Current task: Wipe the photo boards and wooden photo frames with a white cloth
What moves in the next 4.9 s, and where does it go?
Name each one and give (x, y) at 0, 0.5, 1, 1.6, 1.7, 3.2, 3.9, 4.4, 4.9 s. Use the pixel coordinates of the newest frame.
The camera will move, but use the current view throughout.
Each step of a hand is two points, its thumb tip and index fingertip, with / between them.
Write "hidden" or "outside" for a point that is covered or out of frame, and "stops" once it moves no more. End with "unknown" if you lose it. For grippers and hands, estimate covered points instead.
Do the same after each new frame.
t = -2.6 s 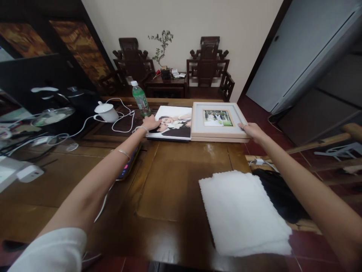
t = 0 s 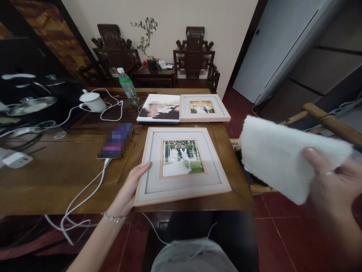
wooden frame with green garden wedding photo: (182, 159) (184, 151) (185, 145) (185, 141) stops
white cloth: (233, 150) (218, 148) (216, 143) (215, 138) (215, 137) (230, 150) (226, 145) (214, 128) (216, 147)
left hand: (151, 165)/(155, 165) (158, 154)/(149, 141) (159, 148)/(167, 137) (160, 144)/(166, 133) stops

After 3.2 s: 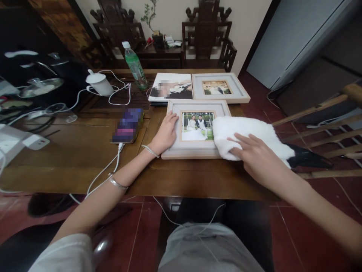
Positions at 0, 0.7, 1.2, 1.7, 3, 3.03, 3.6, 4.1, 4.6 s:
white cloth: (249, 138) (244, 134) (230, 114) (234, 135) (223, 127) (223, 123) (226, 138) (222, 102) (215, 145)
right hand: (248, 157)/(228, 151) (245, 154)/(225, 145) (226, 127)/(213, 119) (229, 155)/(213, 146) (218, 143)/(203, 136) (218, 138)/(203, 130) (225, 156)/(204, 151) (218, 118)/(204, 109) (216, 166)/(195, 163)

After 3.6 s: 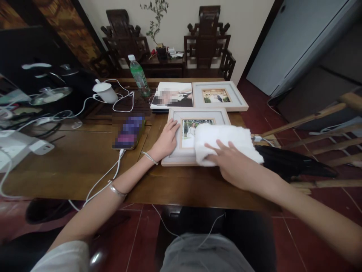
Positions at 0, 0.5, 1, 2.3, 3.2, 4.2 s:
white cloth: (225, 145) (222, 110) (214, 152) (194, 116) (201, 147) (222, 148)
left hand: (174, 136)/(183, 125) (176, 134)/(182, 125) (176, 134)/(182, 125) (181, 127)/(178, 116) (177, 134)/(181, 123) (173, 137)/(180, 125)
right hand: (224, 164)/(203, 158) (217, 125)/(203, 117) (215, 174)/(194, 170) (184, 128)/(178, 125) (183, 163)/(180, 163) (209, 165)/(203, 166)

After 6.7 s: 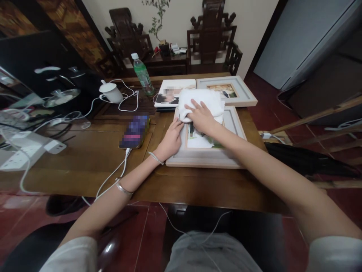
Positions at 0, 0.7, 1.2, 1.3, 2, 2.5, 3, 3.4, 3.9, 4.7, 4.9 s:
white cloth: (201, 106) (261, 152) (232, 108) (233, 111) (230, 128) (233, 137) (228, 123) (226, 130) (216, 129) (205, 139) (204, 120)
left hand: (178, 135)/(188, 124) (178, 134)/(187, 122) (177, 135)/(188, 125) (177, 135)/(188, 124) (176, 135)/(187, 124) (177, 135)/(187, 123) (177, 135)/(186, 123) (177, 135)/(186, 123) (178, 136)/(187, 123) (182, 124)/(185, 119) (185, 125)/(185, 116)
right hand: (195, 116)/(188, 116) (248, 174)/(234, 172) (225, 120)/(214, 115) (223, 123)/(214, 121) (224, 144)/(211, 138) (226, 156)/(213, 152) (223, 138)/(208, 131) (221, 148)/(208, 144) (213, 145)/(199, 143) (197, 159)/(187, 157) (190, 134)/(184, 132)

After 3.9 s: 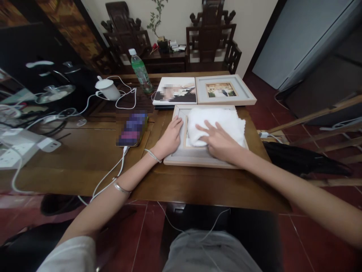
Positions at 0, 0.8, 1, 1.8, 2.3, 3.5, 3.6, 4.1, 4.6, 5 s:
white cloth: (215, 128) (204, 138) (204, 118) (237, 147) (202, 149) (262, 140) (257, 130) (261, 144) (246, 122) (247, 126)
left hand: (177, 134)/(186, 121) (181, 122)/(185, 117) (184, 123)/(184, 114) (187, 128)/(186, 119) (185, 125)/(183, 117) (179, 135)/(186, 122) stops
right hand: (212, 144)/(198, 141) (196, 157)/(186, 155) (189, 133)/(183, 130) (221, 167)/(210, 164) (177, 162)/(176, 157) (256, 161)/(246, 161) (249, 147)/(238, 146) (253, 168)/(239, 162) (234, 136)/(223, 131) (238, 142)/(227, 139)

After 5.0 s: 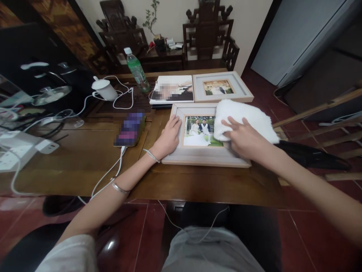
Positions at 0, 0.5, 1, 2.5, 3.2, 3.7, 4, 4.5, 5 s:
white cloth: (244, 122) (226, 119) (212, 104) (235, 134) (223, 111) (200, 140) (201, 117) (199, 151) (199, 115)
left hand: (175, 134)/(184, 121) (176, 134)/(185, 121) (175, 134)/(185, 123) (176, 133)/(184, 122) (177, 133)/(185, 122) (177, 119)/(181, 114) (183, 123)/(182, 112) (174, 116)/(181, 113) (177, 120)/(176, 109)
right hand: (235, 139)/(225, 137) (213, 132)/(204, 129) (204, 116)/(198, 116) (227, 153)/(214, 151) (216, 128)/(204, 124) (190, 162)/(180, 160) (191, 134)/(180, 129) (190, 173)/(180, 172) (184, 131)/(178, 128)

